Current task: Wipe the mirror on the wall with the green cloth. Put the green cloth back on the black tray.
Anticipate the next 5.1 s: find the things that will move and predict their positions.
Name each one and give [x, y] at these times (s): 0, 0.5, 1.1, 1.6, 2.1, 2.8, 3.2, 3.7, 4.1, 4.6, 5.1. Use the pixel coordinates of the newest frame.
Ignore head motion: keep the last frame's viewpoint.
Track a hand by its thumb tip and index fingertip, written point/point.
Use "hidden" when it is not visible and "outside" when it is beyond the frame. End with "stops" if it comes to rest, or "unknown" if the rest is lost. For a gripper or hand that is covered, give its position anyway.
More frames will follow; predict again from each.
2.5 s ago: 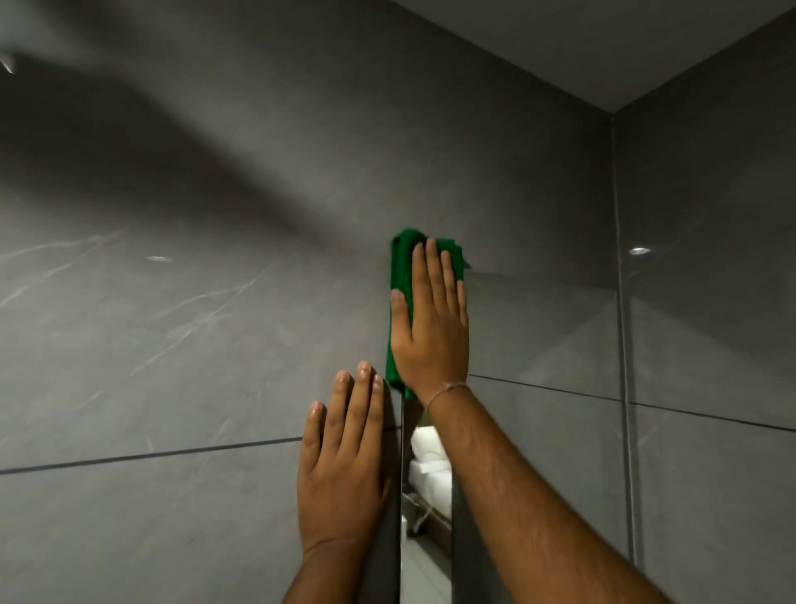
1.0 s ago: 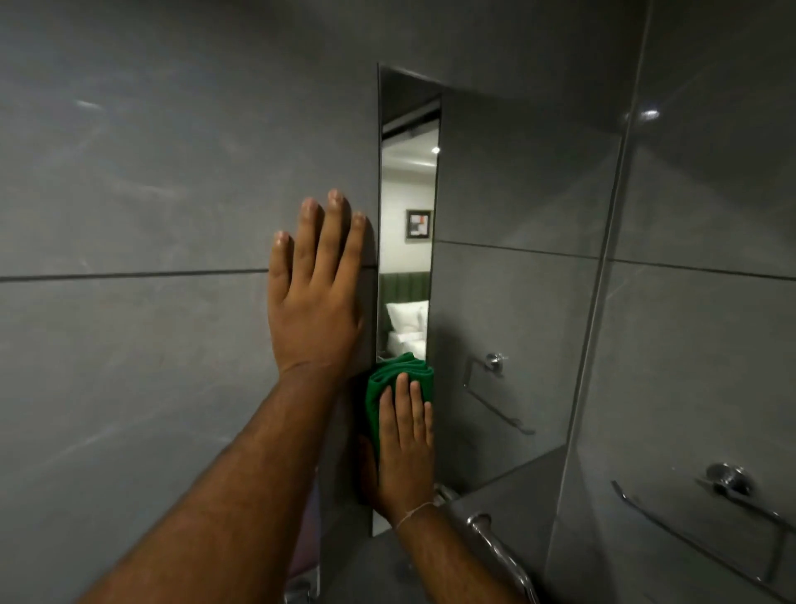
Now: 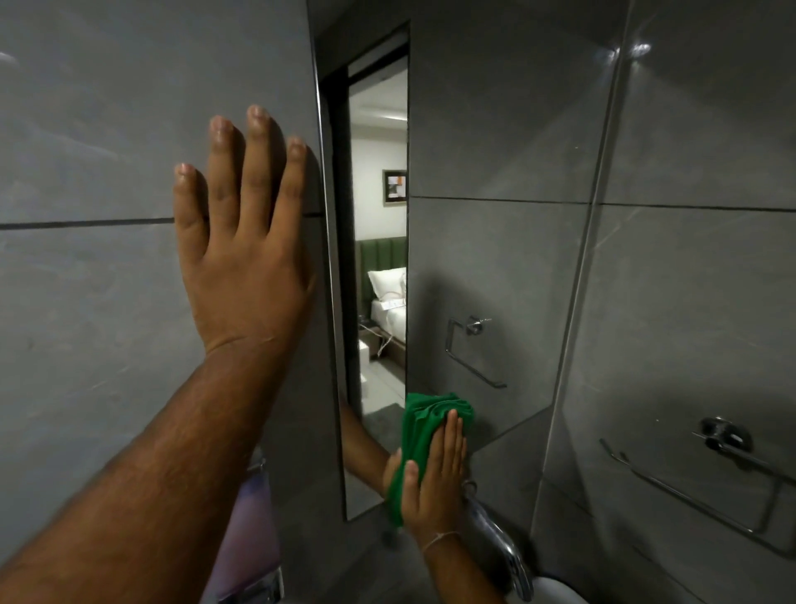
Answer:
green cloth: [425, 446] [527, 404] [536, 386] [546, 360] [564, 289] [591, 133] [584, 87] outside outside [252, 287] outside
left hand: [286, 235]/[284, 130] [311, 224]/[287, 129] [321, 225]/[300, 133] [315, 237]/[297, 144] [333, 227]/[301, 146] [303, 246]/[301, 155] [305, 238]/[303, 154] [305, 244]/[290, 168] [312, 247]/[292, 184] [137, 490]/[137, 421] outside
right hand: [426, 446]/[455, 409] [530, 393]/[552, 387] [540, 373]/[564, 360] [546, 345]/[568, 329] [558, 276]/[586, 248] [588, 109]/[619, 57] [576, 51]/outside [252, 11]/outside [269, 18]/outside [263, 327]/[261, 214] outside

